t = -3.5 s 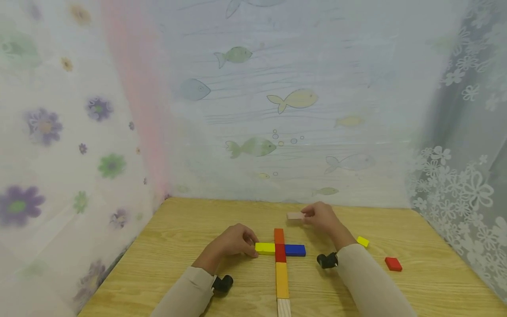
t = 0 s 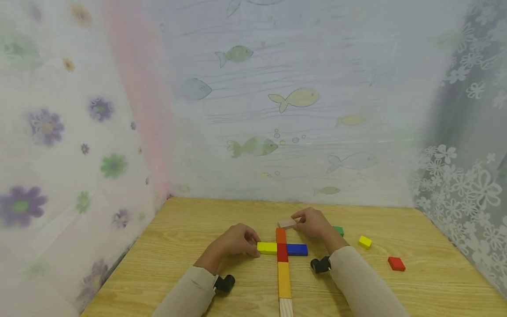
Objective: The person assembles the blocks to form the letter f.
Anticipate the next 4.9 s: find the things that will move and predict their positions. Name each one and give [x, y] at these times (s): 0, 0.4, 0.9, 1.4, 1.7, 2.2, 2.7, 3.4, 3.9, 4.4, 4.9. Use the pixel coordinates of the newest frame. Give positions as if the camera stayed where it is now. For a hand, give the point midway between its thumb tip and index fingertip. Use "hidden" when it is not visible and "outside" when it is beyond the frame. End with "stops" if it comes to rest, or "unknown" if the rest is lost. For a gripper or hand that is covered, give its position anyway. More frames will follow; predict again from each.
right hand: [290, 222] [290, 222] [293, 222] [296, 218] [303, 212] [320, 211] [333, 219] [335, 226] stops

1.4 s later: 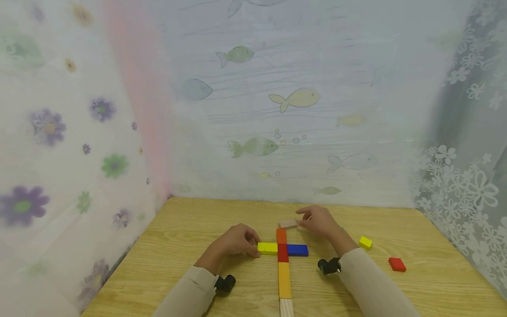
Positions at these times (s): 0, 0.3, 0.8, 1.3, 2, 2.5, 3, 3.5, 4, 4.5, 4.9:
small green block: [338, 231] [338, 231] [338, 231] [338, 231] [338, 231] [337, 231] [337, 230] [337, 230] [336, 228] [333, 225] [326, 221]
right hand: [296, 218] [303, 212] [320, 211] [333, 219] [335, 226] [333, 230] [333, 230] [334, 229] [332, 227] [328, 225] [322, 221]

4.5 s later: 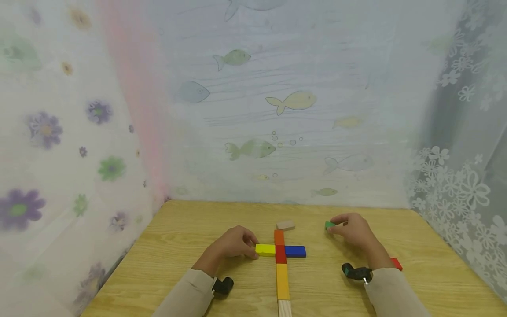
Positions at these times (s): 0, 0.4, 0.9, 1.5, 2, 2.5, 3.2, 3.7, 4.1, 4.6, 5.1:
small green block: [330, 225] [323, 222] [315, 221] [308, 220] [306, 218] [302, 220] stops
right hand: [326, 226] [319, 222] [311, 221] [305, 220] [305, 220] [302, 222] stops

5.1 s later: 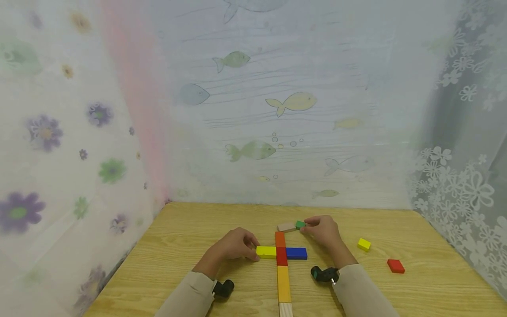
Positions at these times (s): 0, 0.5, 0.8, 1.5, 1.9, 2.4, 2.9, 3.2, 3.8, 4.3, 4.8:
right hand: [300, 226] [301, 226] [300, 226] [302, 224] [309, 225] [326, 226] [344, 228] [353, 233] [358, 240] [358, 243] [359, 244]

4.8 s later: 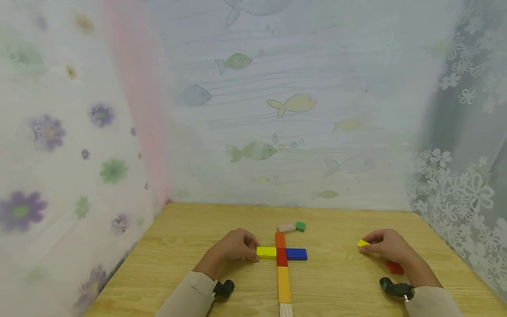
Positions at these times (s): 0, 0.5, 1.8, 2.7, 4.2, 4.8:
small yellow block: [363, 244] [363, 244] [353, 234] [335, 231] [315, 232] [313, 232]
right hand: [359, 245] [358, 245] [348, 236] [329, 232] [311, 230] [310, 231]

